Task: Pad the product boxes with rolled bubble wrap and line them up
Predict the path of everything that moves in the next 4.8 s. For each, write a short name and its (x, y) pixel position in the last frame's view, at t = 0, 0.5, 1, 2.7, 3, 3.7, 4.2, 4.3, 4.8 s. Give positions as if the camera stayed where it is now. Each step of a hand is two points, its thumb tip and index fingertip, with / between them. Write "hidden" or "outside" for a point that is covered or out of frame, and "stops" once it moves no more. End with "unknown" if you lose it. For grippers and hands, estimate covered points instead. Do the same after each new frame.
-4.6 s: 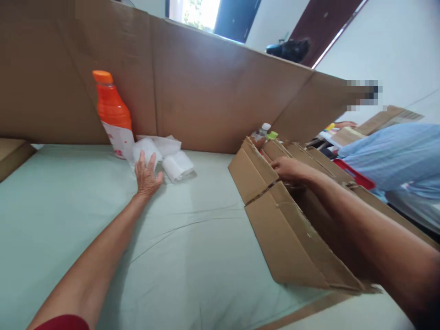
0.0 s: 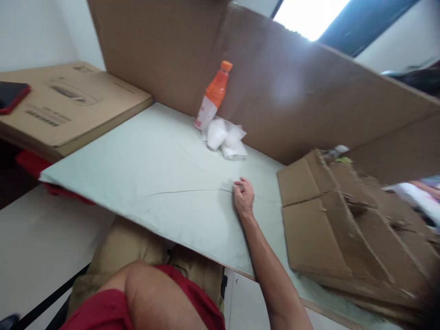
open cardboard box with red snack packets: (322, 237) (322, 237) (309, 238) (182, 140) (181, 140) (188, 144) stops
curled bubble wrap piece: (216, 134) (216, 134) (216, 134) (216, 134) (218, 132) (246, 174) (237, 197) (233, 200) (235, 210)
right hand: (238, 187)/(234, 184) (318, 224)/(330, 211) (330, 240)/(330, 245) (228, 161)/(223, 156) (224, 132)/(224, 130) (260, 171)/(263, 172) (251, 185)/(252, 193) (246, 189)/(249, 196) (245, 193)/(248, 197)

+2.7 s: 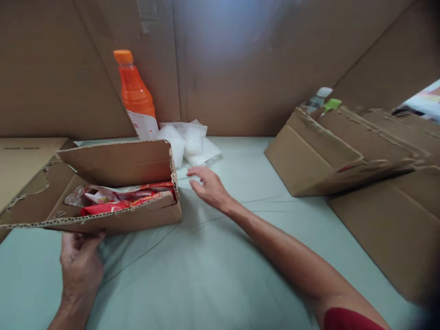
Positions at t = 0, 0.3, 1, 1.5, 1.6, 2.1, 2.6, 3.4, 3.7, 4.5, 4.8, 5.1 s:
curled bubble wrap piece: (173, 144) (170, 139) (223, 184) (225, 227) (221, 235) (231, 248) (215, 238) (211, 252) (207, 248) (191, 150) stops
left hand: (105, 225)/(94, 220) (103, 225)/(93, 223) (94, 226)/(79, 220) (176, 290)/(178, 265) (199, 276)/(198, 249) (211, 255)/(205, 235) (199, 251)/(193, 224) (203, 262)/(191, 234) (193, 266)/(182, 236) (201, 237)/(208, 231) stops
right hand: (191, 180)/(183, 176) (171, 142)/(170, 138) (233, 186)/(238, 181) (230, 223)/(239, 224) (225, 234)/(236, 232) (227, 237)/(235, 235) (233, 213)/(221, 203) (218, 239)/(209, 224) (214, 263)/(210, 226) (191, 158)/(196, 139) (215, 144)/(211, 140) (208, 130)/(206, 126)

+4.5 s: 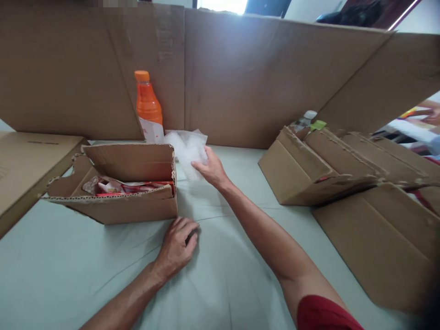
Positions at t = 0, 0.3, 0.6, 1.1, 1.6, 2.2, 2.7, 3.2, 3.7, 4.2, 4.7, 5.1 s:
open cardboard box with red snack packets: (122, 186) (122, 186) (122, 186) (122, 186) (122, 186) (124, 190) (161, 180) (156, 175) stops
square bubble wrap sheet: (180, 135) (180, 135) (191, 135) (188, 114) (201, 175) (214, 227) (214, 227) (213, 220) (207, 274) outside outside (163, 308)
left hand: (194, 232)/(201, 228) (194, 233)/(202, 228) (194, 232)/(202, 230) (193, 232)/(202, 232) (192, 231)/(200, 229) (102, 218)/(79, 199) (140, 206)/(126, 184) (140, 258)/(136, 231) (196, 328)/(196, 281) (130, 286)/(129, 276) (118, 296)/(103, 261) (161, 284)/(168, 262)
right hand: (191, 162)/(196, 146) (213, 152)/(210, 148) (208, 140)/(206, 136) (206, 98)/(203, 100) (222, 199)/(219, 203) (168, 219)/(172, 188) (193, 205)/(196, 186) (222, 240)/(213, 223) (212, 299)/(200, 299) (210, 278)/(203, 266) (215, 276)/(210, 265) (187, 280)/(179, 260)

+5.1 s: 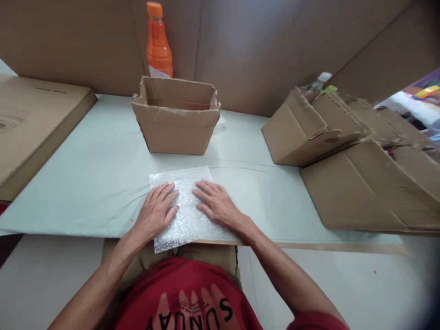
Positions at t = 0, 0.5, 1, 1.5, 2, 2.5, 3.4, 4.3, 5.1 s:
square bubble wrap sheet: (184, 206) (182, 208) (185, 199) (186, 198) (189, 209) (188, 207) (192, 199) (189, 212) (195, 212)
left hand: (176, 205)/(182, 194) (170, 209)/(175, 195) (161, 208)/(162, 195) (157, 201)/(150, 187) (165, 186)/(172, 174) (155, 214)/(180, 202) (176, 208)/(179, 198) (177, 213)/(182, 200) (185, 210)/(189, 191)
right hand: (196, 205)/(189, 193) (215, 216)/(209, 218) (220, 193)/(218, 194) (214, 191)/(216, 177) (213, 217)/(212, 197) (199, 235)/(193, 227) (197, 209)/(193, 198) (195, 214)/(187, 210) (201, 215)/(197, 201)

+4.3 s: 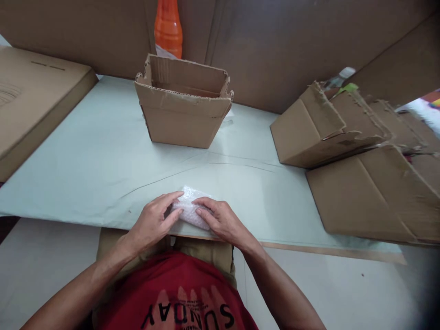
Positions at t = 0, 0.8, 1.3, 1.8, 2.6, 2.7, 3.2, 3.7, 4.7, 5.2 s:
open cardboard box with red snack packets: (184, 104) (184, 104) (190, 101) (182, 155) (180, 159) (182, 156) (183, 159) (217, 159) (123, 141) (86, 102)
square bubble wrap sheet: (192, 207) (197, 208) (225, 185) (259, 114) (176, 150) (175, 149) (187, 148) (211, 147) (104, 119) hidden
left hand: (178, 207)/(184, 194) (186, 205)/(192, 185) (178, 101)/(187, 98) (160, 187)/(177, 181) (158, 196)/(175, 190) (159, 194)/(177, 189) (121, 186)/(100, 154) (184, 188)/(165, 160) (109, 168)/(56, 149) unknown
right hand: (197, 209)/(189, 205) (203, 210)/(200, 196) (239, 183)/(231, 177) (263, 126)/(276, 114) (186, 151)/(182, 149) (184, 152)/(182, 153) (251, 182)/(256, 161) (237, 176)/(240, 168) (149, 141)/(156, 119) (143, 147)/(137, 132)

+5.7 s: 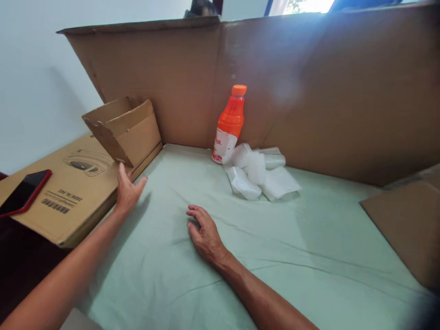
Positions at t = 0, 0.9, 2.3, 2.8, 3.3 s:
open cardboard box with two red snack bags: (409, 229) (430, 232) (208, 206) (196, 206) (185, 206)
folded bubble wrap pad: (279, 183) (279, 183) (279, 183) (279, 183) (330, 182)
left hand: (152, 185)/(134, 169) (225, 267)/(222, 245) (208, 244)/(196, 233) unknown
right hand: (190, 223)/(184, 213) outside (291, 296)/(289, 248) (310, 258)/(295, 245) (377, 196)/(372, 187)

